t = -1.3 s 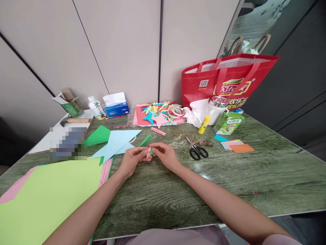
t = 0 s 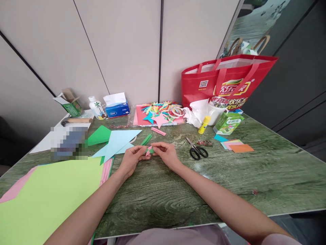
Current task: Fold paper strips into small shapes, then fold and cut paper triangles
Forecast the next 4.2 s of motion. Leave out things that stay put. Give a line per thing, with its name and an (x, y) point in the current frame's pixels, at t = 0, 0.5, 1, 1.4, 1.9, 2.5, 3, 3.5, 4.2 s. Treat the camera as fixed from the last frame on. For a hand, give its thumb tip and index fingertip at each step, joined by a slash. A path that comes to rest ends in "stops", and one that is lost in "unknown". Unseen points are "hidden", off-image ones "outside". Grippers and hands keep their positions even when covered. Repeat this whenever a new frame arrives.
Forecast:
left hand: (148, 149)/(150, 149) (149, 151)/(149, 150) (147, 148)/(148, 146) (150, 149)/(153, 157) (147, 149)/(144, 158) (148, 149)/(144, 157) (148, 149)/(144, 159) (148, 149)/(146, 157) (148, 149)/(148, 157)
right hand: (153, 148)/(150, 146) (151, 151)/(150, 148) (151, 151)/(153, 146) (155, 150)/(154, 150) (152, 155)/(146, 152) (151, 155)/(147, 155) (152, 156)/(147, 157) (152, 154)/(148, 155) (151, 152)/(151, 152)

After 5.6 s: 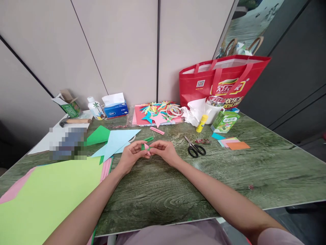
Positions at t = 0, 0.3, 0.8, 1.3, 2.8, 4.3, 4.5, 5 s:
left hand: (148, 151)/(148, 142) (150, 152)/(150, 144) (151, 154)/(151, 146) (151, 153)/(148, 149) (151, 153)/(149, 155) (152, 153)/(150, 150) stops

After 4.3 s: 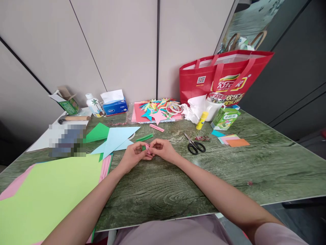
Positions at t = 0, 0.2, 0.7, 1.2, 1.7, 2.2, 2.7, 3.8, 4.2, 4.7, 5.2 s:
left hand: (151, 151)/(149, 147) (150, 148)/(148, 147) (151, 148)/(149, 149) (151, 149)/(148, 148) (150, 147)/(148, 146) (148, 146)/(146, 144) (150, 147)/(149, 144) (152, 151)/(149, 146) (151, 150)/(149, 150) (146, 145)/(145, 147) (148, 146)/(146, 146)

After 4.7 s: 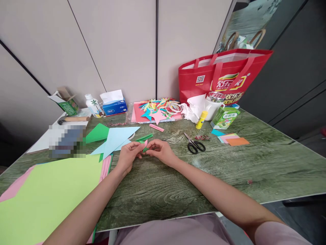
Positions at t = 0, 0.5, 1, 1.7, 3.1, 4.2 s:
left hand: (146, 145)/(144, 147) (148, 146)/(146, 146) (148, 146)/(146, 146) (148, 145)/(150, 148) (149, 151)/(149, 147) (148, 148)/(149, 145)

